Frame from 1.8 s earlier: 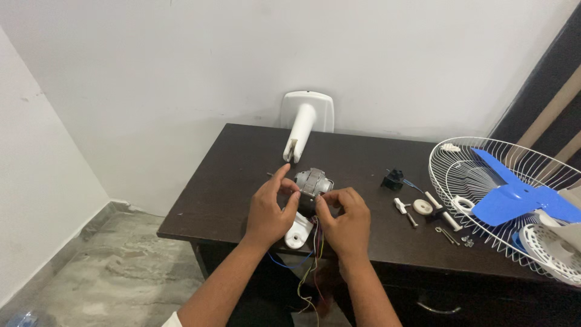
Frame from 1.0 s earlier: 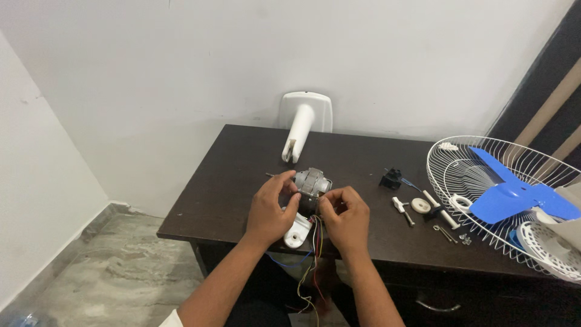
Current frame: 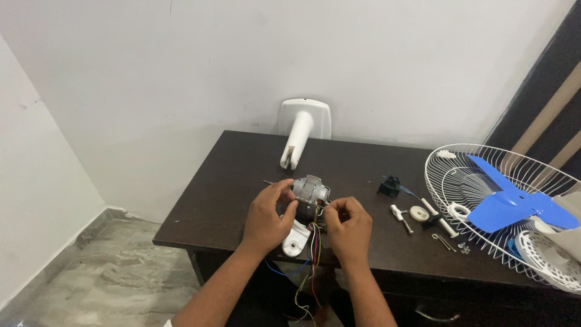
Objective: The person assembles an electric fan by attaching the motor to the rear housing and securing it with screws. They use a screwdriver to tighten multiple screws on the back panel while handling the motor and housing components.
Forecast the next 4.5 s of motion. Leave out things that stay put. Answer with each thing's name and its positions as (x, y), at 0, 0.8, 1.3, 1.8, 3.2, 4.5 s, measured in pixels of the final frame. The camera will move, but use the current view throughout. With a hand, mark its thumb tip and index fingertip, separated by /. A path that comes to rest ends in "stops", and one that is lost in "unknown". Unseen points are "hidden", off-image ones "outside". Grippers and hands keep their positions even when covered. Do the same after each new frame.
grey fan motor with white bracket and wires: (308, 195) (308, 197) (311, 194) (332, 200) (332, 200) (304, 197)
long metal screw: (324, 207) (357, 197) (403, 217) (457, 257) (450, 245) (442, 244)
left hand: (294, 205)/(292, 183) (295, 203)/(293, 185) (296, 205)/(293, 188) (249, 197)/(239, 176) (252, 212)/(225, 175) (287, 217)/(286, 176)
right hand: (331, 208)/(330, 211) (357, 202)/(358, 200) (402, 222)/(405, 220) (460, 267)/(465, 262) (454, 253)/(457, 247) (303, 224)/(312, 181)

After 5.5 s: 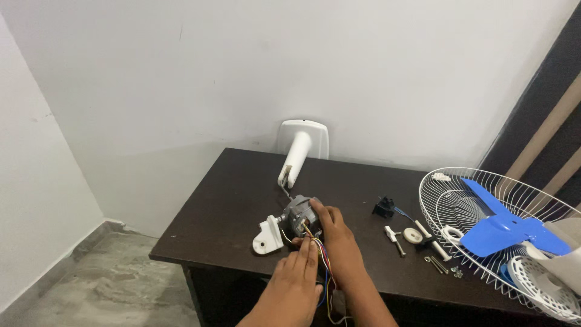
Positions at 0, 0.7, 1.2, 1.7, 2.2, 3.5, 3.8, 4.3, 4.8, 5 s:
left hand: (323, 291)/(311, 244) (326, 302)/(314, 245) (314, 290)/(309, 272) (301, 260)/(301, 240) (299, 199)/(300, 200) (297, 200)/(292, 209) stops
right hand: (298, 238)/(312, 201) (316, 240)/(326, 193) (299, 239)/(318, 200) (304, 237)/(313, 199) (291, 232)/(320, 200) (295, 227)/(325, 194) (295, 228)/(324, 196) (298, 229)/(325, 200) stops

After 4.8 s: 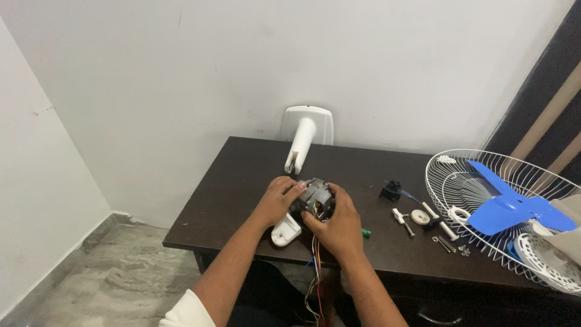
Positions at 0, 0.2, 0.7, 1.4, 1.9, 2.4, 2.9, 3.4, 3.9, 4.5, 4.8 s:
left hand: (303, 185)/(298, 193) (303, 185)/(299, 192) (304, 185)/(300, 189) (305, 188)/(296, 181) (297, 186)/(287, 179) (296, 187)/(287, 181) (289, 176)/(281, 185) (301, 188)/(289, 170) (309, 213)/(307, 180) (308, 214)/(304, 180) (310, 213)/(302, 172)
right hand: (306, 215)/(332, 186) (307, 215)/(332, 186) (308, 216)/(332, 185) (311, 215)/(334, 187) (314, 217)/(337, 182) (308, 214)/(334, 181) (318, 214)/(333, 179) (324, 217)/(337, 182) (327, 212)/(330, 183) (348, 209)/(345, 189) (356, 198)/(350, 190)

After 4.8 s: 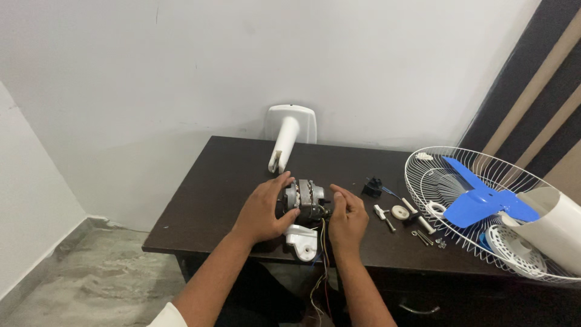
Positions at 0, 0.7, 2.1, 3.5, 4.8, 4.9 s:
left hand: (295, 212)/(287, 172) (292, 208)/(285, 177) (292, 210)/(284, 177) (296, 213)/(292, 181) stops
right hand: (339, 196)/(334, 189) (341, 206)/(336, 194) (341, 218)/(340, 214) (346, 216)/(343, 207) (345, 214)/(339, 206) (344, 215)/(339, 204)

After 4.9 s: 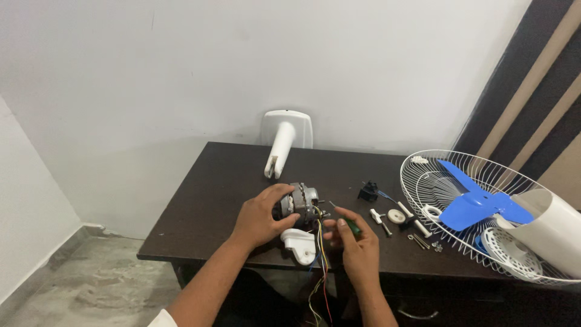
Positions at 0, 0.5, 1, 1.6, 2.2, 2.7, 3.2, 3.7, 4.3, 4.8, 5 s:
grey fan motor with white bracket and wires: (297, 204) (310, 186) (315, 181) (315, 181) (315, 181) (315, 181) (315, 181) (315, 181) (320, 179) (328, 154) (333, 156)
white fan stand with black bottom panel: (284, 138) (284, 138) (286, 139) (285, 137) (279, 138) (276, 136) (269, 138) (248, 116) (196, 154) (233, 167) (251, 176)
green-handled screwdriver: (348, 223) (360, 217) (355, 218) (347, 215) (340, 223) (337, 226) (341, 222) (338, 221) (313, 202) (326, 166) (321, 173)
left hand: (295, 216)/(291, 187) (311, 195)/(301, 170) (280, 173)/(280, 152) (277, 170)/(271, 152) (273, 170)/(262, 165) (274, 170)/(256, 156) (265, 162)/(248, 161) (237, 148)/(235, 158) (159, 214)/(170, 216) (169, 224)/(178, 222) (178, 225)/(189, 217)
right hand: (341, 221)/(335, 210) (345, 224)/(347, 211) (342, 225)/(341, 212) (336, 226)/(333, 215) (324, 231)/(329, 214) (322, 233)/(326, 218) (332, 230)/(328, 220) (325, 229)/(328, 213) (299, 231)/(303, 201) (316, 185)/(320, 161) (309, 181)/(319, 167)

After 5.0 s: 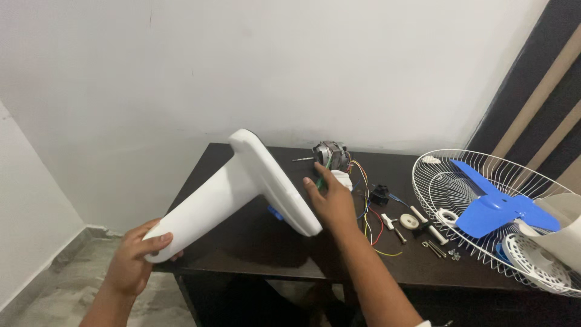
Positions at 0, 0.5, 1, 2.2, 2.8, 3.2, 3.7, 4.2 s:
white fan stand with black bottom panel: (247, 182) (268, 181) (283, 181) (282, 169) (285, 173) (285, 170) stops
green-handled screwdriver: (322, 177) (322, 202) (328, 211) (290, 237) (288, 237) (288, 235) (289, 234) (284, 233)
left hand: (169, 234)/(182, 224) (215, 179)/(209, 162) (265, 191)/(274, 191) (276, 194)/(276, 192) stops
right hand: (309, 186)/(320, 171) (300, 206)/(323, 188) (299, 208)/(329, 198) (299, 235)/(293, 239) (298, 234)/(290, 240) (299, 231)/(293, 237) (299, 230)/(291, 238) (288, 234)/(291, 233)

